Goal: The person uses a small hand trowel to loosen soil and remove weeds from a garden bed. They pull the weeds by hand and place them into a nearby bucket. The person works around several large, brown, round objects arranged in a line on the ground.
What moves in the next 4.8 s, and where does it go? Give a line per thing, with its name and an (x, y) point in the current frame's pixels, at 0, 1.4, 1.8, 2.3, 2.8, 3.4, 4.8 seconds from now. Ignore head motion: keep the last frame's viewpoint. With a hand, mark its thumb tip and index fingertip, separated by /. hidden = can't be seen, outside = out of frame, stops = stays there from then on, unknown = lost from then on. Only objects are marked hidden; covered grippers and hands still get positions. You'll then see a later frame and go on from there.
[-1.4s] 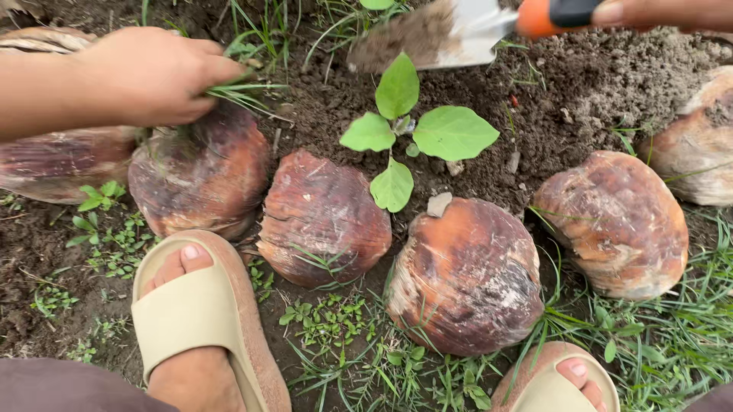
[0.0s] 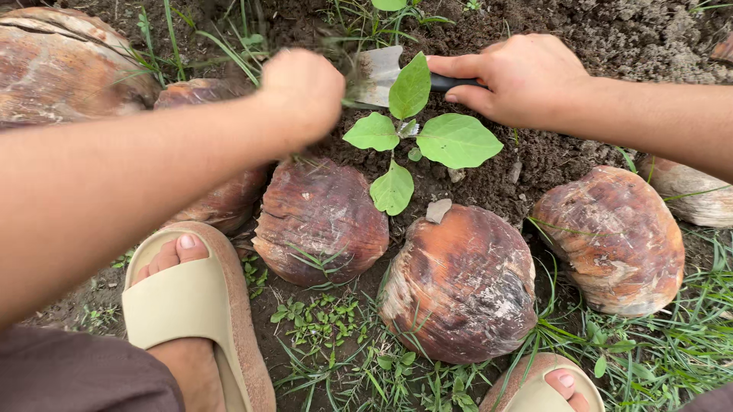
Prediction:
hand trowel with orange and black handle: (421, 80) (534, 56) (559, 50) (602, 65) (522, 66) (509, 76) (645, 15)
bunch of grassy weeds: (341, 74) (381, 58) (379, 29) (423, 70) (438, 50) (438, 38) (446, 44)
left hand: (316, 106)/(315, 102) (372, 88)/(368, 77) (343, 33)/(341, 20) (387, 77)/(388, 70) (416, 40)/(416, 31) (410, 35)/(411, 35) (415, 46)/(430, 30)
right hand: (456, 100)/(431, 65) (597, 82)/(556, 55) (635, 82)/(605, 33) (687, 97)/(650, 53) (548, 100)/(532, 54) (541, 116)/(527, 65) (705, 61)/(665, 4)

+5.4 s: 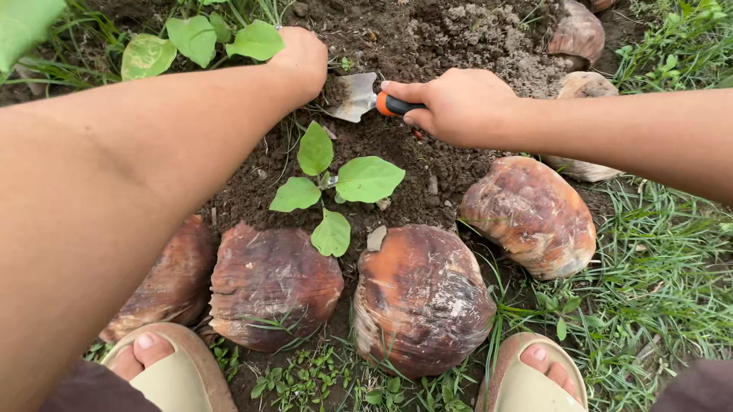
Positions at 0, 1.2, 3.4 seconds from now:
hand trowel with orange and black handle: (376, 101) (457, 100) (450, 56)
bunch of grassy weeds: (321, 92) (355, 102) (352, 50)
left hand: (301, 77)/(300, 69) (332, 114)/(330, 103) (353, 16)/(350, 22)
right hand: (408, 124)/(383, 91) (510, 118)/(469, 88) (490, 70)/(465, 37)

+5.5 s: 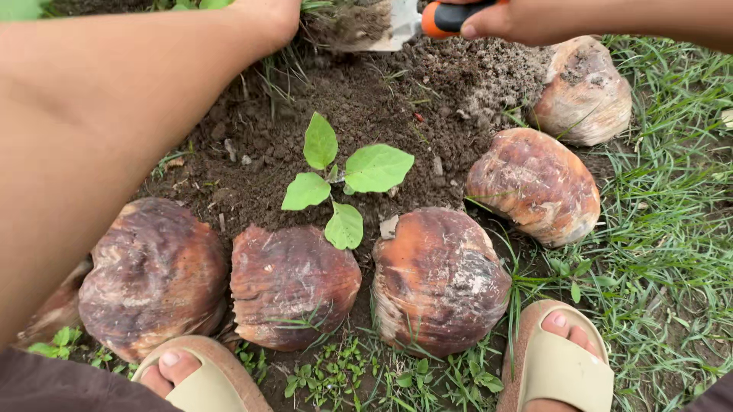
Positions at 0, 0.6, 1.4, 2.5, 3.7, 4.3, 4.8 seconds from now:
hand trowel with orange and black handle: hidden (356, 11) (338, 24) (423, 52) (346, 24) stops
bunch of grassy weeds: (292, 48) (274, 55) (262, 92) (284, 38) (208, 165) (189, 168) (133, 149)
left hand: (267, 26)/(270, 20) (261, 20)/(255, 18) (247, 68)/(247, 54) (277, 13)/(275, 19) (179, 144)/(186, 139) (156, 138)/(157, 140) (137, 67)/(130, 73)

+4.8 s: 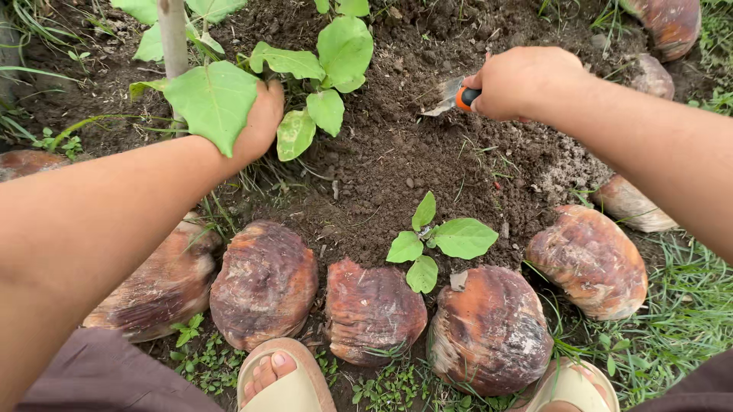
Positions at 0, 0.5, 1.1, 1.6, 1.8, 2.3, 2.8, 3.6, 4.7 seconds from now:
hand trowel with orange and black handle: (457, 97) (454, 101) (461, 97) (459, 96) (460, 95) (459, 108) (542, 67) (506, 62) (501, 55)
bunch of grassy weeds: (258, 166) (273, 167) (277, 173) (266, 158) (287, 173) (391, 148) (414, 130) (449, 54) (442, 22)
left hand: (277, 103)/(267, 104) (268, 112)/(258, 105) (246, 115)/(244, 121) (233, 128)/(228, 127) (257, 150)/(257, 144) (380, 149)/(382, 138) (397, 114)/(407, 106) (452, 19)/(452, 23) (425, 6)/(421, 5)
right hand: (481, 103)/(468, 87) (484, 109)/(466, 92) (481, 106)/(466, 90) (480, 107)/(467, 91) (488, 104)/(468, 98) (482, 115)/(466, 96) (608, 97)/(567, 56) (520, 72)/(529, 79) (522, 67)/(526, 71)

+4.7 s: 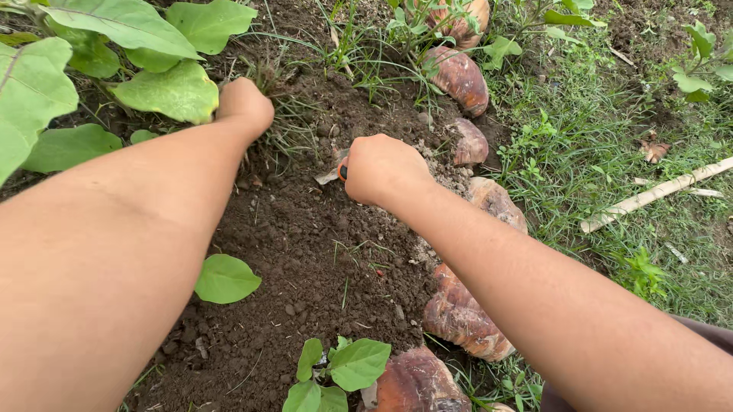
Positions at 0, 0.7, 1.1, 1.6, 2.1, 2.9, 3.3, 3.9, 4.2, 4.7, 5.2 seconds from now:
hand trowel with orange and black handle: (341, 171) (345, 168) (346, 166) (344, 164) (346, 166) (354, 180) (403, 159) (408, 205) (337, 227) (285, 273) (261, 281)
bunch of grassy weeds: (283, 117) (280, 140) (277, 118) (272, 127) (260, 160) (275, 260) (268, 258) (317, 241) (227, 320) (127, 343) (97, 382)
left hand: (260, 106)/(256, 104) (254, 132)/(267, 118) (251, 117)/(256, 105) (250, 116)/(253, 113) (238, 146)/(248, 131) (242, 234)/(235, 222) (262, 218)/(232, 208) (300, 227)/(292, 211) (225, 283)/(209, 267) (108, 263)/(118, 234) (64, 309)/(59, 289)
right hand: (363, 180)/(369, 178) (368, 179)/(361, 173) (370, 177)/(373, 172) (362, 167)/(373, 167) (358, 166)/(373, 174) (374, 195)/(370, 182) (471, 165)/(434, 140) (458, 240)/(438, 204) (403, 246)/(379, 208) (349, 282)/(312, 246) (321, 284)/(293, 250)

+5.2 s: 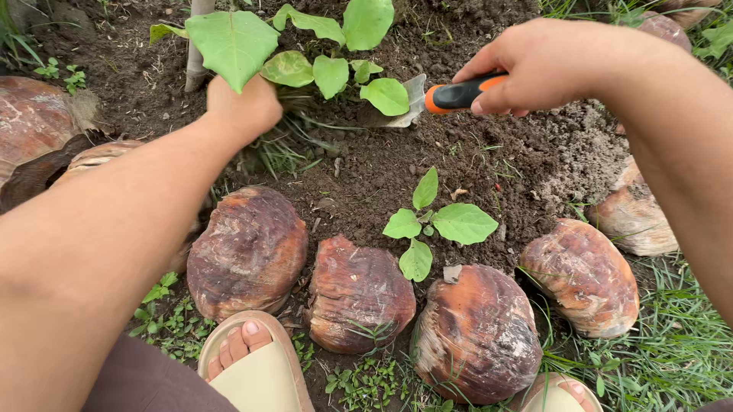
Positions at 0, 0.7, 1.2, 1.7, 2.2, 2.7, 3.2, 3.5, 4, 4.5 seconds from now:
hand trowel with orange and black handle: (425, 100) (407, 76) (418, 85) outside hidden hidden hidden hidden hidden hidden
bunch of grassy weeds: (281, 137) (293, 136) (326, 155) (433, 162) (381, 180) (92, 227) outside stops
left hand: (270, 98)/(271, 86) (258, 61)/(252, 53) (311, 109)/(304, 111) (517, 33)/(480, 81) unknown
right hand: (477, 113)/(460, 86) (450, 75)/(439, 62) (459, 96)/(460, 96) outside unknown

